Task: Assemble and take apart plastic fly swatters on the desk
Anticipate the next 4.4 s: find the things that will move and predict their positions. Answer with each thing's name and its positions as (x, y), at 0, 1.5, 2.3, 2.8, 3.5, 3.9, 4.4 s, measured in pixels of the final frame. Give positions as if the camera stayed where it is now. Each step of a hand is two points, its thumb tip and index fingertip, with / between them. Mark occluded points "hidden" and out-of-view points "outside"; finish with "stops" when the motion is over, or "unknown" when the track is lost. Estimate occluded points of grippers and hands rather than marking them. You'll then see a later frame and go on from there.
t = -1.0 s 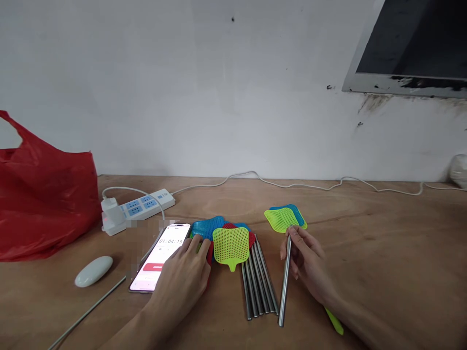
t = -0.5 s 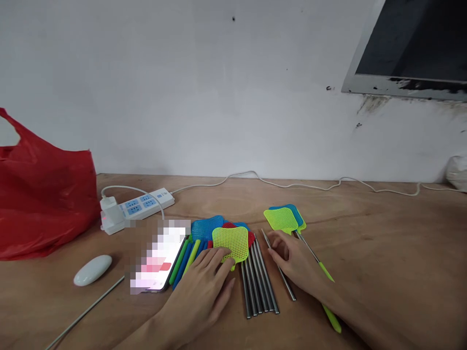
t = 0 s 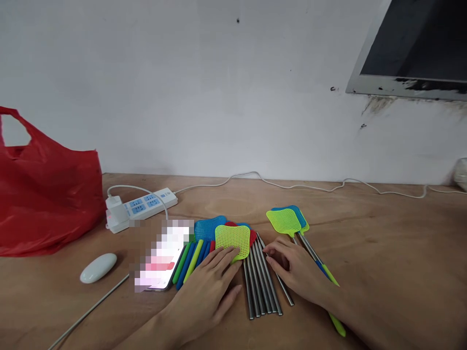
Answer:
lime green mesh swatter head: (305, 226) (305, 226) (300, 217) (302, 216) (294, 202) (287, 196) (315, 214)
telescopic metal rod: hidden hidden hidden (309, 240) (305, 241) (304, 238) (271, 253)
lime green swatter handle grip: (331, 275) hidden (349, 305) (345, 300) (328, 293) (331, 287) (239, 280)
blue fly swatter: (296, 214) (296, 214) (296, 214) (288, 212) (281, 214) stops
left hand: (238, 286)/(247, 265) (238, 286)/(245, 284) (238, 284)/(245, 283) (237, 284)/(245, 282) (237, 284)/(246, 282) (238, 285)/(248, 286) (247, 285)/(239, 295)
right hand: (271, 258)/(264, 257) (296, 242)/(292, 235) (308, 241)/(305, 237) (308, 240)/(303, 232) (294, 231)/(297, 223) (294, 219)/(287, 227) (282, 240)/(276, 243)

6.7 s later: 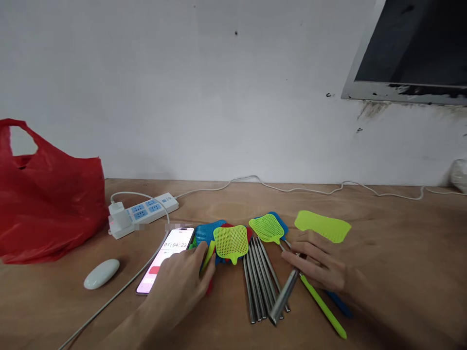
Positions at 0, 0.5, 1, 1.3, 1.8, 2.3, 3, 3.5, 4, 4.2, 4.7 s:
lime green mesh swatter head: (323, 227) (287, 204) (246, 208) (260, 196) (239, 240) (242, 249) (211, 229) (240, 283) (249, 243) (248, 247) (236, 241)
telescopic metal rod: (286, 294) (280, 279) (298, 256) (296, 255) (304, 289) (311, 299) (316, 281) (304, 287) (304, 277) stops
lime green swatter handle grip: (208, 257) (202, 256) (199, 250) stops
left hand: (211, 254)/(204, 266) (210, 256)/(194, 277) (219, 258)/(205, 281) (223, 267)/(209, 291) (213, 264)/(216, 272) (222, 257)/(224, 250) (204, 233)/(202, 234) (228, 258)/(216, 261) (226, 265)/(232, 256) (224, 271)/(237, 254) (230, 280)/(239, 255)
right hand: (291, 258)/(276, 260) (285, 258)/(270, 259) (303, 251)/(274, 240) (283, 252)/(289, 245) (275, 268)/(272, 275) (270, 270)/(280, 292) (279, 249)/(291, 271) (274, 270)/(262, 274) (276, 255)/(263, 250) (272, 259)/(260, 255) (280, 238)/(270, 252)

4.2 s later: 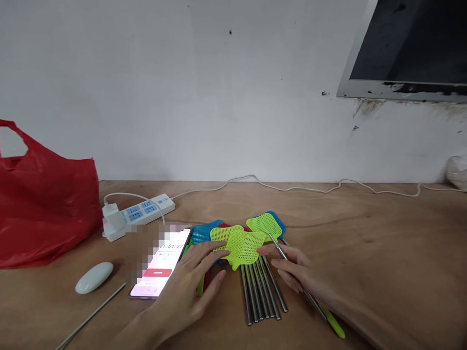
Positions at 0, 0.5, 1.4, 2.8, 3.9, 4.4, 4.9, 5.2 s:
lime green mesh swatter head: (244, 247) (232, 242) (227, 239) stops
telescopic metal rod: (298, 277) (299, 275) (279, 268) (255, 266) (243, 296) (244, 291) (237, 295) (239, 292)
left hand: (220, 272)/(233, 255) (226, 281)/(236, 256) (227, 285)/(240, 264) (224, 275)/(223, 282) (203, 309)/(199, 325) (197, 307)/(203, 306) (188, 309)/(193, 301) (180, 311)/(191, 299)
right hand: (268, 259)/(257, 255) (276, 238)/(266, 252) (286, 233)/(282, 247) (270, 264)/(269, 260) (280, 284)/(288, 305) (298, 279)/(298, 292) (295, 284)/(290, 294) (305, 280)/(299, 292)

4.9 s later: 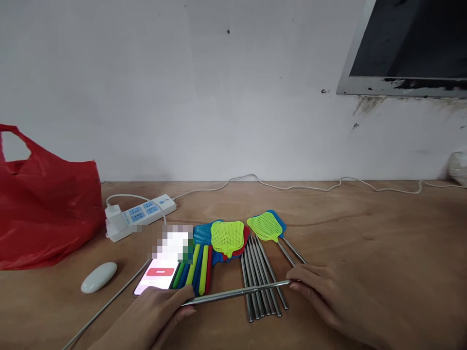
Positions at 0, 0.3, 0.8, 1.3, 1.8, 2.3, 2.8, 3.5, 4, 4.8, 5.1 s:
telescopic metal rod: (238, 293) (239, 291) (238, 310) (248, 284) (290, 272) (271, 269) (270, 275) (267, 281) stops
lime green mesh swatter head: (265, 227) (265, 227) (265, 227) (265, 227) (265, 227) (265, 227) (265, 227) (265, 227) (262, 227) (270, 206) (269, 208)
lime green swatter handle grip: (324, 312) (324, 312) (324, 312) (324, 312) (324, 312) (324, 312) (324, 312) (324, 312) (319, 304) (312, 298) (305, 301)
left hand: (190, 307)/(195, 299) (183, 309)/(193, 297) (214, 315)/(210, 323) (232, 305)/(227, 317) (238, 292)/(237, 298) (239, 296)/(249, 285) (237, 296)/(249, 277) (236, 298)/(247, 275) (237, 297)/(250, 273) (236, 298)/(249, 277) (235, 296)/(249, 279)
right hand: (295, 282)/(290, 291) (304, 277)/(299, 289) (279, 294)/(278, 317) (278, 260)/(271, 270) (271, 226)/(272, 232) (265, 254)/(261, 247) (264, 263)/(259, 252) (264, 260)/(260, 251) (282, 249)/(287, 253) (276, 229)/(282, 235) (279, 227)/(277, 236)

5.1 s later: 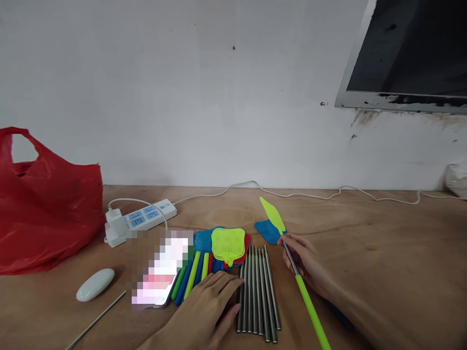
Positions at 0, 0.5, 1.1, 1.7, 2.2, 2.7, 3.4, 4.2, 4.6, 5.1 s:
lime green mesh swatter head: (272, 215) (295, 219) (304, 230) (309, 236) (312, 230) (307, 220) (300, 221) (266, 227) (245, 249) (236, 258)
telescopic metal rod: (290, 258) (274, 253) (267, 260) (269, 263) (272, 263) (273, 270) (273, 278) (312, 299) (312, 309) (309, 312)
lime green swatter handle grip: (312, 312) (250, 286) (235, 290) (238, 287) (243, 287) (222, 272) (201, 264) (202, 258) stops
left hand: (237, 307)/(251, 289) (241, 294)/(246, 303) (239, 297)/(236, 307) (235, 297)/(233, 304) (238, 299)/(232, 321) (223, 278)/(227, 280) (205, 260)/(190, 282) (223, 277)/(209, 303) (214, 259)/(214, 245) (222, 263)/(221, 246)
right hand: (282, 235)/(279, 245) (281, 237)/(275, 242) (278, 245)/(272, 249) (274, 255)/(270, 258) (283, 249)/(280, 252) (281, 242)/(279, 249) (277, 244)/(278, 255) (279, 245)/(272, 257) (272, 270)/(266, 291) (265, 277)/(277, 302)

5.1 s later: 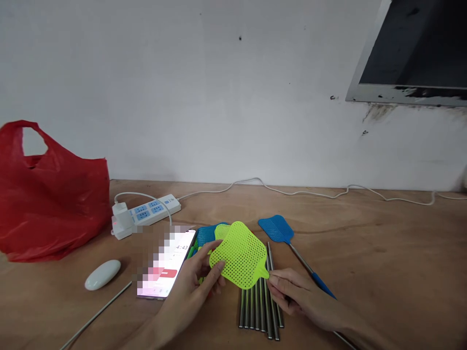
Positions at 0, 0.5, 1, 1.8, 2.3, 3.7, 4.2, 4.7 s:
lime green mesh swatter head: (239, 255) (232, 250) (237, 258) (243, 242) (234, 241) stops
telescopic metal rod: (314, 313) (313, 313) (316, 298) (306, 296) (307, 294) (252, 267) (253, 273) (246, 282)
left hand: (224, 259)/(224, 242) (219, 250)/(215, 234) (226, 255)/(225, 240) (229, 273)/(237, 249) (234, 279)/(235, 250) (230, 282)/(230, 291) (235, 288)/(237, 292) (235, 288)/(228, 297)
right hand: (268, 275)/(279, 300) (267, 273)/(288, 298) (282, 241)/(269, 258) (265, 255)/(254, 249) (270, 242)/(260, 251) (275, 251)/(270, 253) (271, 264)/(270, 265) (267, 280)/(266, 289)

